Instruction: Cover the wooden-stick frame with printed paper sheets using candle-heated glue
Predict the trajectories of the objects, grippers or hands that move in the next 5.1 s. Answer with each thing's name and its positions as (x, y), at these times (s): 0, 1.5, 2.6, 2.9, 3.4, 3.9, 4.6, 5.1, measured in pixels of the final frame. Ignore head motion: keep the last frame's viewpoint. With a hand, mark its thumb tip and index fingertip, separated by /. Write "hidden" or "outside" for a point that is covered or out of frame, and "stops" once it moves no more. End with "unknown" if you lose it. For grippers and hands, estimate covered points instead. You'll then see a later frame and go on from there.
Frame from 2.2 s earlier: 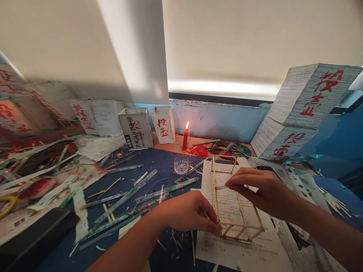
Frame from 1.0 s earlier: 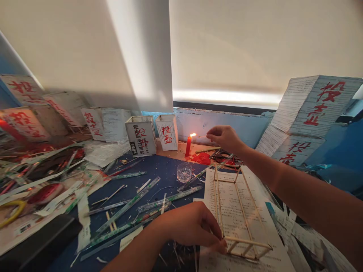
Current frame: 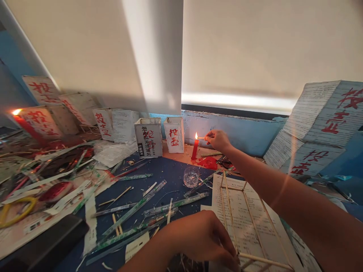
translucent glue stick: (202, 138) (202, 138) (202, 138) (202, 138) (203, 138) (227, 165) (235, 192) (233, 175)
left hand: outside/(237, 268) (231, 204)/(230, 216) (231, 207)/(230, 217) (231, 207)/(229, 217) (230, 206)/(229, 218) (223, 231)/(230, 227) (241, 267)/(244, 268) (241, 266)/(240, 268)

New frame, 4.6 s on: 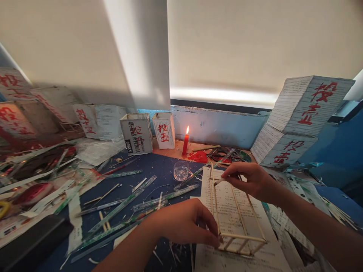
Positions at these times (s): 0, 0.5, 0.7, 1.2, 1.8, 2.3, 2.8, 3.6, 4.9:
translucent glue stick: (220, 181) (219, 166) (218, 172) (218, 176) (216, 162) (216, 170) (216, 158) (327, 204) hidden
right hand: (228, 179)/(223, 179) (224, 169)/(221, 169) (225, 172)/(221, 172) (225, 176)/(220, 176) (221, 163)/(218, 162) (224, 170)/(219, 169) (220, 159)/(218, 158) (333, 208)/(334, 211) (272, 235)/(264, 202)

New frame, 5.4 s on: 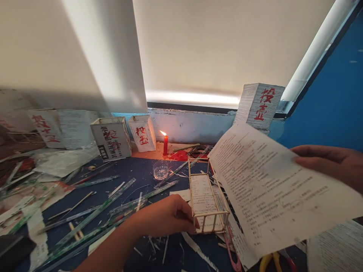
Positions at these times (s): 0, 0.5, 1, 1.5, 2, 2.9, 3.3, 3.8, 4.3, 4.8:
printed paper sheet: (272, 189) (221, 180) (210, 199) (210, 199) (211, 199) (207, 197) (210, 202) (213, 200) (208, 203) (209, 203)
left hand: (196, 235)/(202, 234) (176, 166)/(188, 188) (183, 176)/(185, 185) (181, 176)/(171, 192) (210, 188)/(192, 165) (218, 174)/(197, 156) (220, 185)/(198, 164) (228, 203)/(201, 173) (223, 181)/(198, 161) (220, 177)/(197, 159)
right hand: (292, 155)/(289, 154) (250, 168)/(247, 164) (235, 183)/(234, 183) (235, 181)/(239, 192) (233, 183)/(236, 194) (231, 186)/(231, 196) stops

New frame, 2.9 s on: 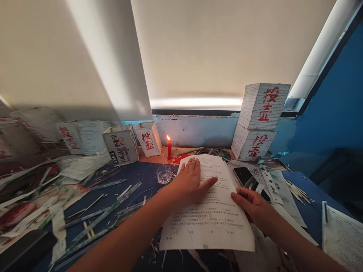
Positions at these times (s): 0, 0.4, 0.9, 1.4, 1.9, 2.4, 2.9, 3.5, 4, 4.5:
printed paper sheet: (207, 202) (210, 208) (212, 207) (209, 209) (209, 209) (208, 208) (208, 208) (209, 209) (207, 209) (207, 211)
left hand: (217, 179)/(198, 161) (218, 191)/(198, 169) (224, 211)/(200, 178) (221, 188)/(198, 166) (218, 183)/(197, 164) (220, 188)/(198, 166) (223, 207)/(200, 176) (221, 204)/(198, 174) (218, 185)/(198, 164) (206, 157)/(198, 162)

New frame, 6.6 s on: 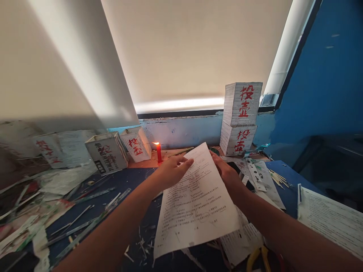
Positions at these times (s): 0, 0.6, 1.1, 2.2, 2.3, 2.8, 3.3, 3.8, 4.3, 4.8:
printed paper sheet: (196, 202) (196, 204) (184, 204) (182, 197) (182, 197) (183, 198) (182, 200) (183, 197) (183, 189) (182, 189)
translucent glue stick: hidden hidden hidden (268, 179) (268, 180) (260, 169) (221, 147) (168, 140) (163, 142) (163, 142)
left hand: (194, 161)/(192, 167) (203, 160)/(197, 165) unknown

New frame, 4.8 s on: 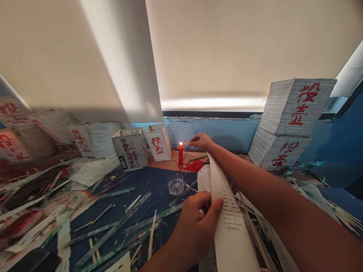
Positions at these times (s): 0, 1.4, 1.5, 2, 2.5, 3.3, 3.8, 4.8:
left hand: (226, 199)/(223, 219) (224, 199)/(222, 219) (224, 200)/(221, 220) (223, 200)/(220, 221) (223, 200)/(220, 221) (225, 200)/(222, 220) (224, 200)/(219, 221) (224, 200)/(216, 221)

